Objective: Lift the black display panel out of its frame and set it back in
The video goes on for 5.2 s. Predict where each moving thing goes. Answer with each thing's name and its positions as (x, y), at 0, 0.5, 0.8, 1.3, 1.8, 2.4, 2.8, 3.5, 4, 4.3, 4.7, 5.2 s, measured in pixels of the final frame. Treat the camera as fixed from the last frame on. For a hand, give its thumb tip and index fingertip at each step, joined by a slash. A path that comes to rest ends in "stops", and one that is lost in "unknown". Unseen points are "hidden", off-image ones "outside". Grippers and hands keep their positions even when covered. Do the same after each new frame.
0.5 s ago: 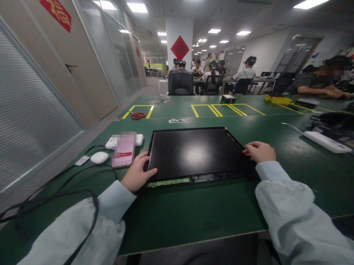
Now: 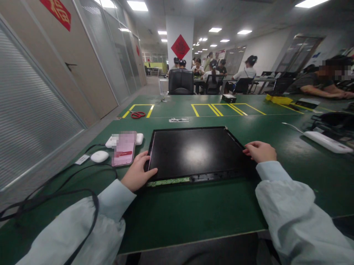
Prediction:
left hand: (157, 169)/(153, 161) (157, 168)/(153, 154) (158, 168)/(153, 154) (155, 167)/(153, 155) (155, 165)/(154, 155) (152, 153)/(151, 146) (153, 157)/(151, 147) (150, 157)/(148, 145) (151, 158)/(148, 143) (154, 158)/(149, 145) (154, 153)/(156, 146) (156, 157)/(158, 145)

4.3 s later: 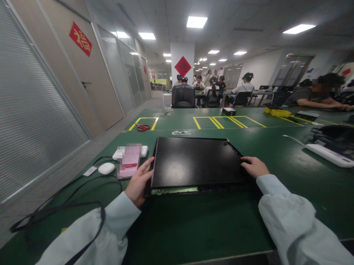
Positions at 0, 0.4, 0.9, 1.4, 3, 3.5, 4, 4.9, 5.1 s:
black display panel: (197, 160) (196, 159) (197, 159) (197, 159) (209, 144) (263, 143) (264, 146) (247, 139) (243, 138)
left hand: (158, 171)/(154, 157) (159, 166)/(160, 159) (161, 170)/(162, 158) (161, 171)/(162, 157) (148, 166)/(160, 159) (169, 194)/(174, 174) (169, 198)/(174, 178) (166, 198)/(174, 183) (167, 198)/(174, 183)

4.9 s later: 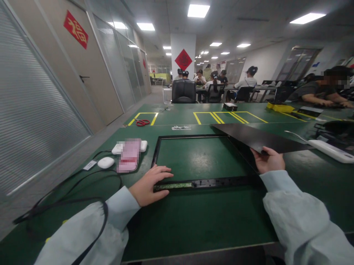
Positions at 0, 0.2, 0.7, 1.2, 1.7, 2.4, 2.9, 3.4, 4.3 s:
black display panel: (248, 134) (244, 132) (198, 140) (197, 146) (195, 148) (196, 150) (198, 152) stops
left hand: (166, 192)/(173, 177) (167, 192)/(174, 177) (142, 152)/(150, 152) (142, 158)/(147, 147) (150, 162)/(155, 151) (155, 162)/(158, 153) (159, 166)/(163, 156) (162, 170)/(162, 160) (160, 169)/(161, 154)

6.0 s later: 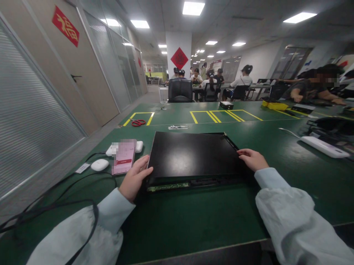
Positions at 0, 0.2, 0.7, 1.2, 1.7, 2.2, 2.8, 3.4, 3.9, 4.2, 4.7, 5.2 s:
left hand: (155, 167)/(153, 158) (154, 169)/(153, 161) (154, 172)/(154, 164) (153, 174)/(153, 165) (153, 175)/(154, 164) (149, 173)/(154, 164) (149, 173)/(154, 162) (153, 167)/(149, 159) (151, 167)/(147, 160) (148, 166)/(145, 159) (149, 167)/(145, 158) (152, 166)/(148, 158)
right hand: (240, 156)/(237, 153) (240, 156)/(237, 154) (240, 156)/(237, 154) (240, 156)/(237, 154) (241, 156)/(237, 154) (233, 158)/(228, 152) (240, 157)/(237, 153) stops

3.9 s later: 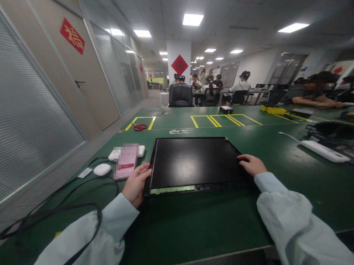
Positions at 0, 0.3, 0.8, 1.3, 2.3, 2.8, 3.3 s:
black display panel: (195, 160) (195, 160) (195, 159) (195, 158) (195, 160) (195, 159) (198, 151)
left hand: (153, 171)/(149, 165) (151, 170)/(148, 163) (152, 172)/(147, 163) (154, 170)/(151, 162) (164, 178)/(160, 169) (162, 175)/(160, 164) (161, 173)/(159, 156)
right hand: (241, 162)/(236, 159) (240, 162)/(236, 159) (241, 162)/(236, 158) (240, 162)/(236, 158) (241, 162)/(237, 159) (240, 161)/(238, 155) (242, 154)/(241, 154)

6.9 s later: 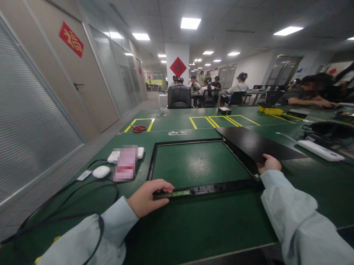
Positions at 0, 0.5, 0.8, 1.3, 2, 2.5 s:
black display panel: hidden hidden hidden (222, 142) (197, 149) (186, 152)
left hand: (167, 201)/(173, 192) (166, 199)/(173, 192) (168, 189)/(172, 182) (147, 161)/(154, 162) (144, 168)/(146, 157) (138, 166)/(140, 157)

